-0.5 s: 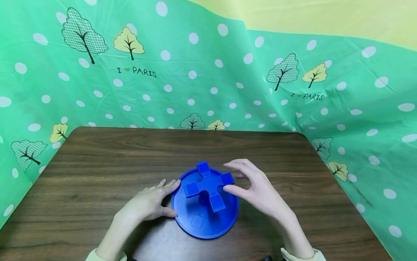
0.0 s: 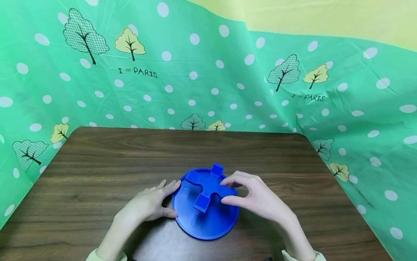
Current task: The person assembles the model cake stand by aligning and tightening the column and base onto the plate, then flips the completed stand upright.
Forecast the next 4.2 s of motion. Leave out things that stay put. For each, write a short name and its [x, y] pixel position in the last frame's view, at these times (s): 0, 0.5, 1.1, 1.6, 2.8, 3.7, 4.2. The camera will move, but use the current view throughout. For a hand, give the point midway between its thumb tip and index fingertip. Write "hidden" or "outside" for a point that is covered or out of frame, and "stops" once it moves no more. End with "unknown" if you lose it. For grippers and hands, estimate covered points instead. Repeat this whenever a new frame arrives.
right hand: [227, 195] [233, 182] [227, 191] [228, 200] [228, 188] [242, 173] [242, 173]

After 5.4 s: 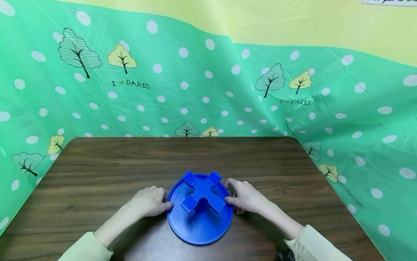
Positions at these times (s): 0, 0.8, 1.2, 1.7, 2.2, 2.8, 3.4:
blue cross-shaped stand base: [203, 191] [206, 180] [210, 178] [207, 181] [204, 189] stops
blue round cake stand plate: [200, 208] [202, 197] [204, 177] [204, 160] [202, 149] [201, 155] [203, 162]
left hand: [172, 208] [172, 194] [174, 176] [175, 162] [173, 155] [173, 155] [175, 166]
right hand: [231, 196] [236, 186] [241, 168] [241, 155] [241, 154] [238, 156] [239, 162]

